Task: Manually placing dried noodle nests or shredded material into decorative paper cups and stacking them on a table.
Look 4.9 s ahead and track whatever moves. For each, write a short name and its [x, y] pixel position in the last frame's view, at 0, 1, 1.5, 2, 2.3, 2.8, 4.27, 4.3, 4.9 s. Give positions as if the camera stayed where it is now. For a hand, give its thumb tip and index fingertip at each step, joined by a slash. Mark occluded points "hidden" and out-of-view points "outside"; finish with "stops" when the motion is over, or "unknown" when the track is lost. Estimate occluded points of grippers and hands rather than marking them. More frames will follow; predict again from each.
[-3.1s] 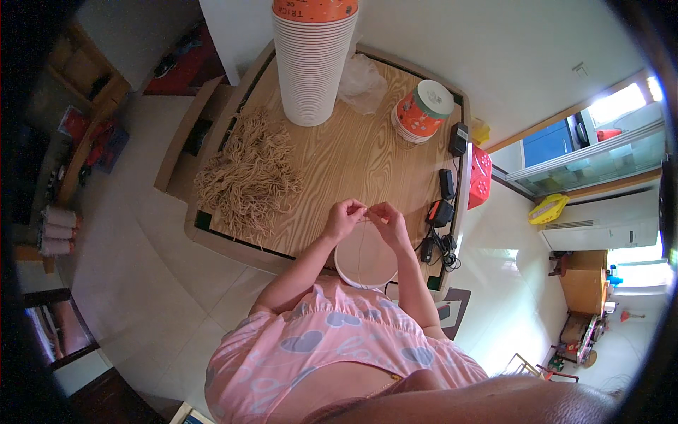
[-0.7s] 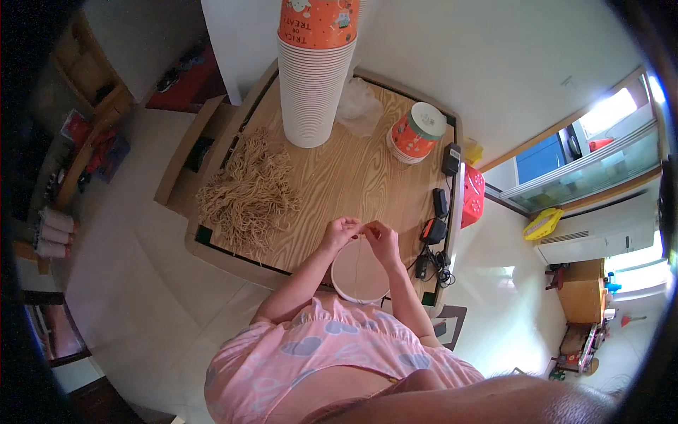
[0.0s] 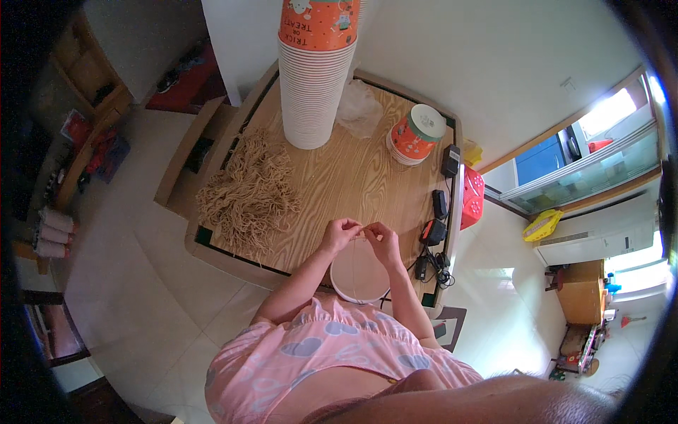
tan twine string: [357, 246] [352, 243] [354, 242] [354, 240] [342, 248] [347, 248] [342, 274] [342, 274] [348, 277]
left hand: [360, 227]/[360, 227] [351, 222]/[351, 225] [356, 220]/[353, 222] [357, 220]/[353, 220] [346, 218]/[343, 218] [359, 234]/[359, 232] [347, 262]/[345, 263] [346, 261]/[345, 262] [355, 264]/[358, 260]
right hand: [367, 231]/[368, 230] [364, 229]/[361, 235] [361, 233]/[362, 233] [362, 224]/[362, 229] [365, 235]/[363, 238] [367, 235]/[366, 239] [366, 281]/[370, 271] stops

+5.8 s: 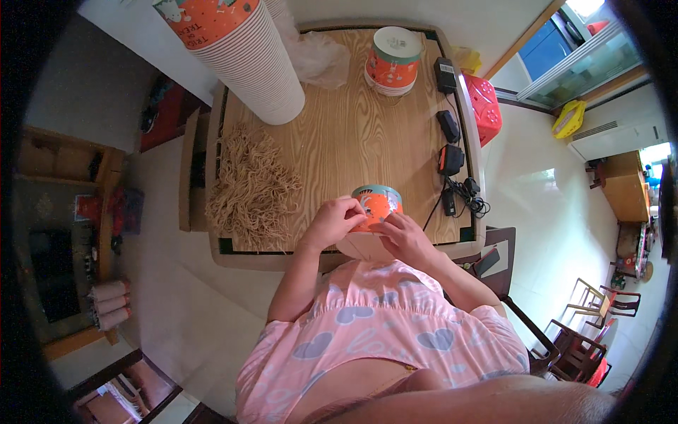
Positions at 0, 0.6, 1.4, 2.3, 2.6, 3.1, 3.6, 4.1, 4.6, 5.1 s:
orange Halloween paper bucket: [373, 222] [375, 222] [374, 222] [376, 221] [377, 221] [377, 220] [376, 219] [377, 218] [368, 207] [365, 213]
tan twine string: [358, 240] [372, 227] [368, 232] [371, 225] [372, 224] [372, 222] [372, 219] [377, 216] [385, 228] [373, 214]
left hand: [363, 217]/[360, 215] [370, 222]/[368, 221] [378, 216]/[374, 215] [374, 214]/[372, 212] [375, 215]/[373, 211] [375, 212]/[372, 209] [374, 208]/[371, 207] [375, 207]/[374, 205] [376, 210]/[376, 206] [363, 213]/[360, 207]
right hand: [387, 240]/[377, 229] [389, 239]/[383, 228] [388, 234]/[383, 223] [390, 230]/[388, 221] [390, 229]/[388, 220] [390, 228]/[388, 220] [390, 226]/[388, 218] [381, 217]/[385, 207] [379, 210]/[380, 203] [386, 200]/[389, 195]

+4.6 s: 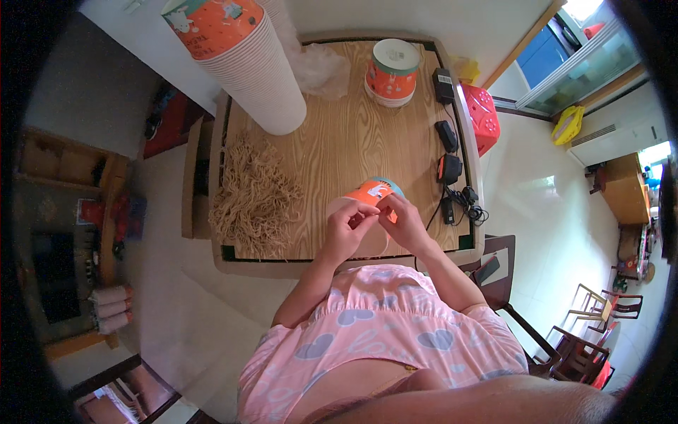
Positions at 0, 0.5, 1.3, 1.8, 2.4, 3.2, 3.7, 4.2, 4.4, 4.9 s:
orange Halloween paper bucket: [368, 215] [365, 220] [354, 224] [355, 227] [344, 213] [344, 210] [350, 212] [353, 205] [362, 209] [367, 229]
tan twine string: [385, 235] [372, 221] [366, 217] [365, 218] [365, 215] [375, 219] [383, 217] [381, 209] [358, 180] [357, 195]
left hand: [375, 218]/[375, 214] [363, 220]/[361, 215] [359, 219]/[359, 218] [360, 218]/[359, 217] [357, 216]/[358, 216] [371, 221]/[378, 224] [370, 234]/[378, 235] [372, 249]/[374, 247] [314, 181]/[313, 179] [341, 206]/[335, 193]
right hand: [379, 218]/[380, 211] [386, 208]/[389, 204] [377, 217]/[375, 210] [377, 220]/[374, 213] [377, 212]/[378, 207] [382, 212]/[379, 194] [386, 200]/[387, 191] [387, 197]/[390, 186] [397, 199]/[401, 188] [395, 210]/[398, 204]

